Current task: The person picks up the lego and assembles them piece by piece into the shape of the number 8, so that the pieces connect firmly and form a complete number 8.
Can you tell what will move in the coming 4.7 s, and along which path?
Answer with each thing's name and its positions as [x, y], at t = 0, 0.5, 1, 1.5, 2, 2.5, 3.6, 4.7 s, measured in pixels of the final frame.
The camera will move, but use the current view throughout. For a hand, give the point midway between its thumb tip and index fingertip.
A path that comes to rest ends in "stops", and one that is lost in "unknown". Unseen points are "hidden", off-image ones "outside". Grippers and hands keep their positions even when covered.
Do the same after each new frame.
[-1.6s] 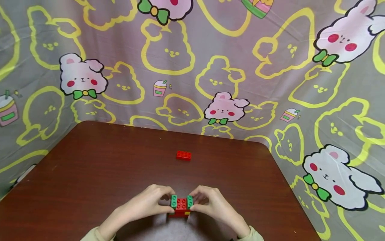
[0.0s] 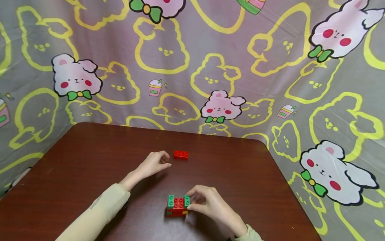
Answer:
red 2x4 lego brick: [181, 155] [181, 155] [181, 155] [181, 154] [181, 154] [181, 154] [181, 155] [177, 165]
left hand: [169, 162] [171, 157] [173, 154] [175, 153] [176, 154] [177, 154] [176, 154] [172, 165]

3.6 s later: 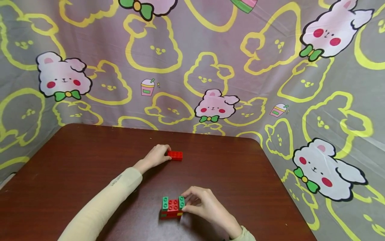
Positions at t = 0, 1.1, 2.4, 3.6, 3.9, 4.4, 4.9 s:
red 2x4 lego brick: [175, 155] [171, 165] [170, 183] [173, 194] [174, 197] stops
left hand: [170, 155] [166, 166] [163, 185] [166, 196] [168, 199] stops

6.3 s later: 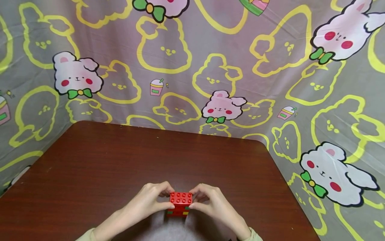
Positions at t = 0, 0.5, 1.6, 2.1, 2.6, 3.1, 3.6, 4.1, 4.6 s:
red 2x4 lego brick: [181, 199] [180, 199] [180, 199] [180, 191] [180, 184] [180, 179] [180, 176] stops
red, green and yellow lego assembly: [178, 211] [178, 211] [178, 211] [178, 206] [179, 203] [179, 198] [178, 194] stops
left hand: [174, 202] [174, 202] [172, 201] [173, 194] [172, 186] [172, 179] [171, 176] stops
right hand: [188, 202] [189, 202] [188, 202] [187, 193] [188, 185] [187, 181] stops

